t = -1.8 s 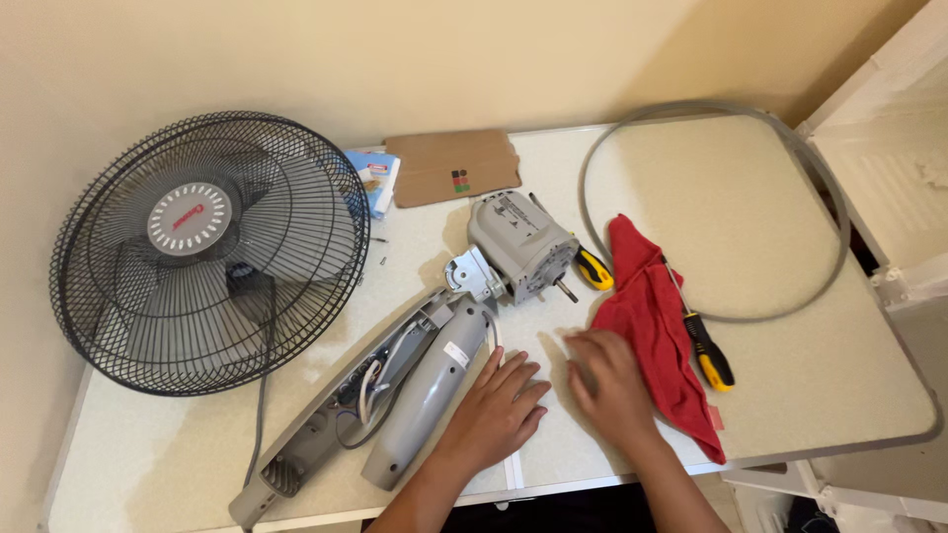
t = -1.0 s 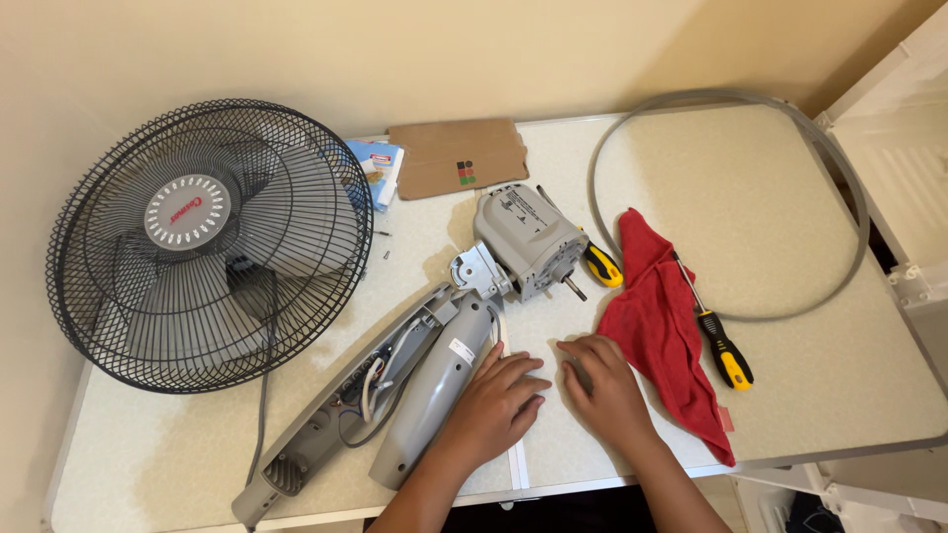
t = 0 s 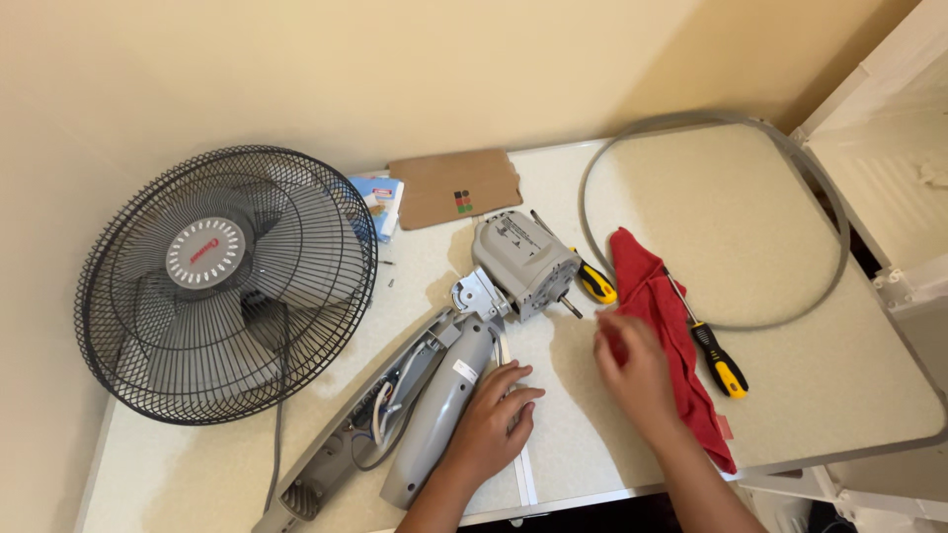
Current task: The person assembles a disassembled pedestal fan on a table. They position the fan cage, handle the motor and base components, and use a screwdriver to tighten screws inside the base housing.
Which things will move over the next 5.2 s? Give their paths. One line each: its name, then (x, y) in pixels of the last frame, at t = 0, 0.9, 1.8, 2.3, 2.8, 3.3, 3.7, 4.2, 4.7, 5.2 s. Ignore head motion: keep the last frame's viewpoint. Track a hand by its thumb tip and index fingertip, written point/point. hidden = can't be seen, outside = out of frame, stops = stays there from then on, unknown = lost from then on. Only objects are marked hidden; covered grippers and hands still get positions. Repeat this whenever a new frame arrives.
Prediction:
yellow and black screwdriver: (585, 272) (573, 222) (503, 181) (500, 176) (507, 187) stops
left hand: (532, 408)/(539, 395) (522, 384)/(528, 368) (487, 317)/(460, 268) (486, 320)/(458, 267) (487, 322)/(462, 270) (489, 325)/(462, 273) (488, 329)/(463, 278) (477, 343)/(459, 301) (485, 409)/(475, 373) (479, 410)/(475, 373)
right hand: (600, 339)/(602, 315) (602, 254)/(607, 226) (540, 189)/(535, 171) (541, 178)/(529, 160) (546, 189)/(546, 152) (588, 247)/(598, 216) (572, 325)/(576, 297) (571, 344)/(580, 314) (558, 365)/(558, 338) (527, 378)/(528, 341)

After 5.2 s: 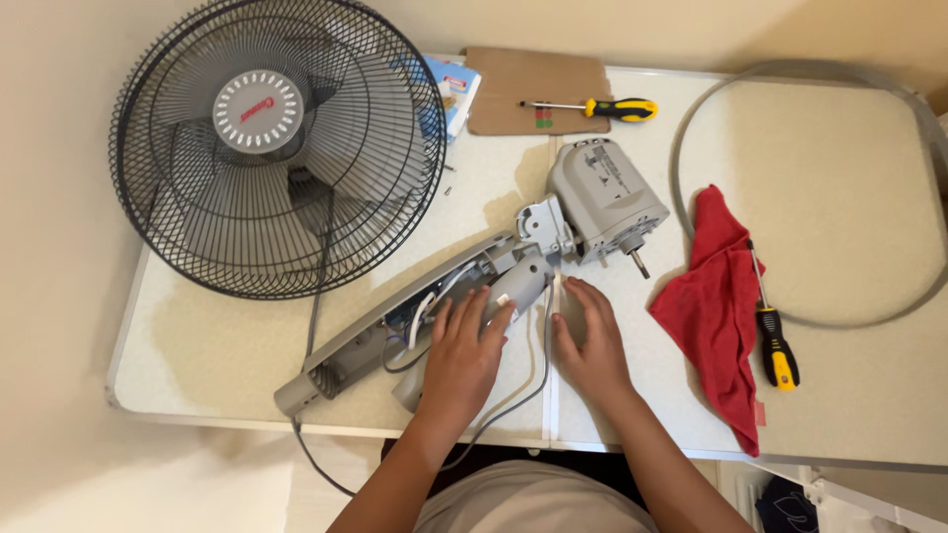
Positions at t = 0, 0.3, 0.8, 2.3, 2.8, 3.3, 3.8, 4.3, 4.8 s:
black wire fan cage with blades: (275, 144) (275, 144) (275, 144) (275, 144) (275, 144) (275, 144) (293, 142) (302, 145) (308, 147)
left hand: (502, 339)/(509, 302) (499, 335)/(507, 300) (540, 350)/(545, 314) (489, 405)/(499, 392) (455, 388)/(454, 371) (238, 294)/(198, 286) (138, 209)/(174, 204) (183, 221)/(181, 218) (186, 222)/(195, 223)
right hand: (558, 320)/(569, 284) (564, 318)/(576, 286) (693, 305)/(727, 276) (571, 356)/(576, 331) (562, 348)/(567, 321) (500, 247)/(516, 209) (466, 136)/(475, 133) (467, 148)/(452, 136) (474, 149)/(457, 146)

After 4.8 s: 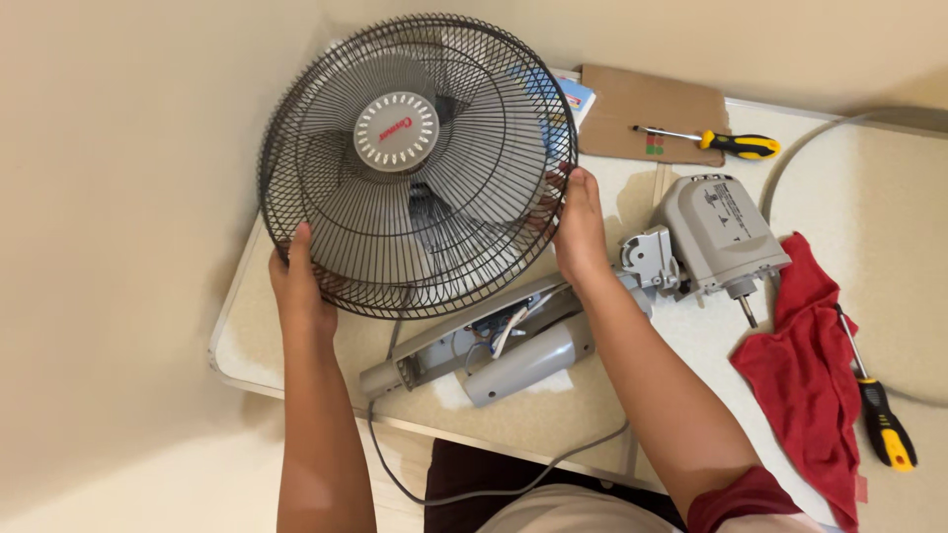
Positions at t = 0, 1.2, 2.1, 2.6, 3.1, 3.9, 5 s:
black wire fan cage with blades: (415, 160) (417, 169) (613, 172) outside outside outside outside
red cloth: (803, 366) (803, 366) (803, 366) (803, 366) (803, 366) (803, 366) (850, 392)
black and yellow screwdriver: (868, 386) (868, 386) (868, 386) (868, 386) (868, 386) (868, 386) (894, 373)
left hand: (299, 226)/(300, 224) (281, 218)/(266, 216) (414, 218)/(377, 184) (818, 202)/(739, 134) outside/(877, 122) (946, 156)/(825, 119) (795, 374)/(815, 358)
right hand: (580, 176)/(560, 170) (557, 158)/(571, 146) (868, 232)/(873, 190) outside outside outside (904, 419)/(941, 399)

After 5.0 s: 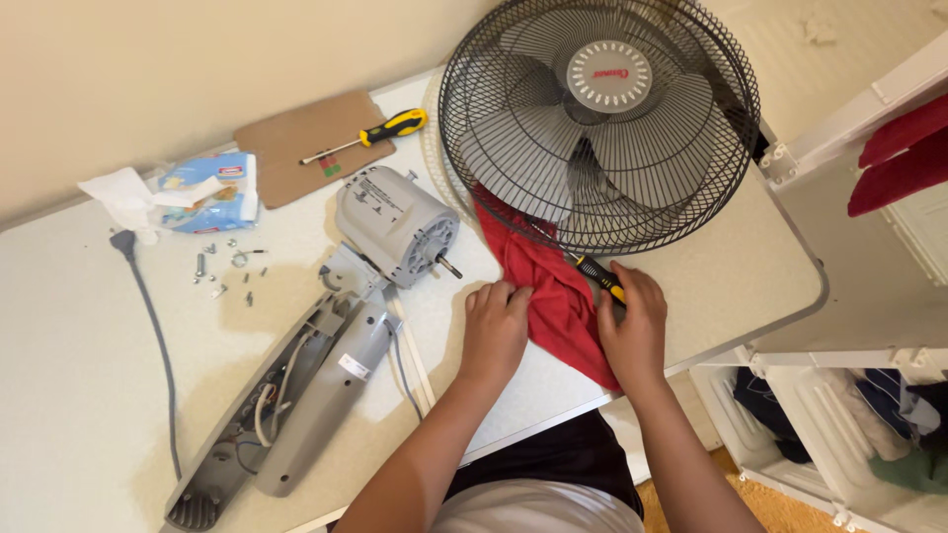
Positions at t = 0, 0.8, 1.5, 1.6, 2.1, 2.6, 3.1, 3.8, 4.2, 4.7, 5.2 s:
red cloth: (554, 299) (534, 323) (468, 342) stops
black and yellow screwdriver: (581, 262) (576, 274) (544, 302) stops
left hand: (524, 305)/(529, 284) (498, 334)/(498, 304) (316, 455)/(304, 441) (273, 462)/(254, 449) (207, 453)/(204, 417) (204, 449)/(196, 424) (285, 445)/(276, 432) (278, 423)/(270, 406) (249, 439)/(244, 427) (215, 472)/(223, 425) (206, 464)/(218, 425)
right hand: (604, 293)/(614, 264) (591, 303)/(595, 274) (432, 365)/(420, 343) (417, 373)/(401, 349) (368, 405)/(346, 355) (366, 395)/(343, 352) (397, 373)/(386, 347) (392, 367)/(380, 354) (353, 363)/(339, 347) (263, 314)/(245, 301) (276, 297)/(255, 284)

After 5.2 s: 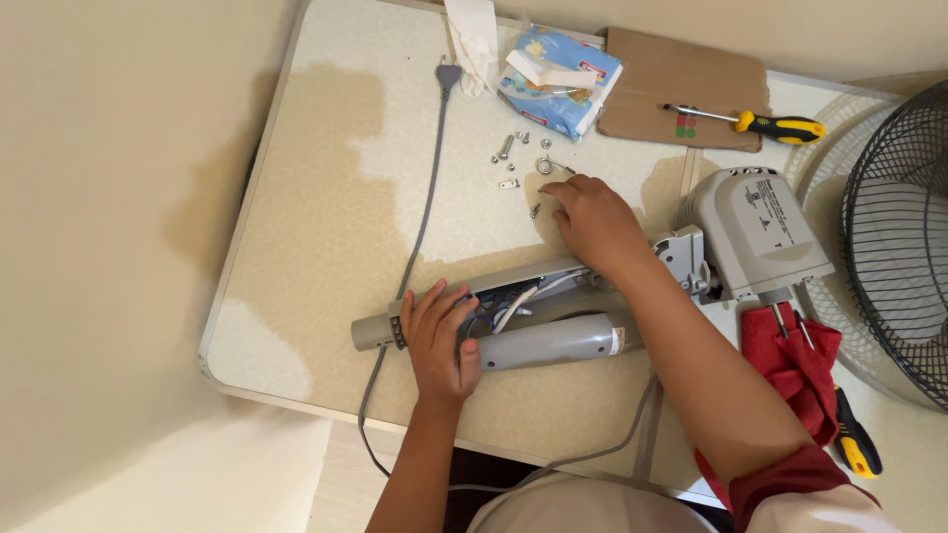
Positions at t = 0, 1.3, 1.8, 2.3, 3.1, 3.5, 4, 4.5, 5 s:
small white plastic clip: (510, 184) (514, 190) (525, 188) (526, 190) (567, 354) (579, 430) (584, 447) (584, 416) (596, 403)
left hand: (471, 334)/(473, 300) (475, 321)/(474, 303) (476, 321)/(474, 305) (475, 318)/(474, 305) (511, 339)/(503, 321) (565, 385)/(562, 373) (566, 400)/(568, 388) (490, 375)/(489, 364) (425, 318)/(420, 302)
right hand: (558, 216)/(547, 192) (523, 194)/(517, 184) (522, 195)/(527, 187) (529, 194)/(533, 186) (558, 333)/(560, 287) (567, 389)/(564, 349) (577, 406)/(577, 373) (593, 381)/(589, 361) (601, 369)/(601, 350)

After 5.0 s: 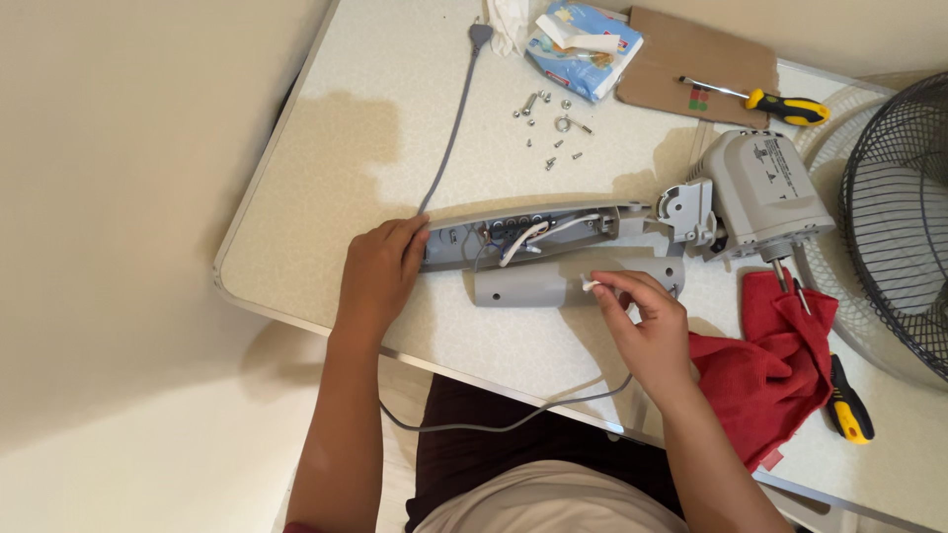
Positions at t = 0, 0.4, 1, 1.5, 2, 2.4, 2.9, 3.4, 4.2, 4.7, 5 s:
small white plastic clip: (590, 284) (587, 282) (542, 274) (599, 274) hidden hidden hidden hidden hidden hidden hidden
gray plastic housing cover: (575, 281) (575, 281) (575, 281) (575, 281) (575, 281) (579, 281) (572, 288) (615, 234) (698, 263) (685, 274) (667, 291)
gray power cord: (396, 420) (396, 420) (396, 420) (396, 420) (396, 420) (396, 420) (396, 420) (396, 420) (408, 410) (413, 404) (417, 402)
left hand: (427, 231)/(423, 219) (428, 225)/(426, 225) (432, 234)/(426, 216) (423, 247)/(412, 226) (440, 293)/(434, 274) (481, 298)/(462, 264) (464, 288)/(463, 264) (478, 302)/(463, 271) (575, 373)/(585, 351) (561, 390)/(561, 359) (542, 347)/(554, 348)
right hand: (597, 292)/(597, 274) (590, 288)/(589, 269) (548, 281)/(545, 262) (608, 280)/(605, 269) (630, 296)/(620, 303) (590, 301)/(601, 260) (571, 319)/(577, 259) (601, 287)/(646, 222) (702, 261)/(664, 262) (680, 276)/(654, 271) (661, 295)/(637, 285)

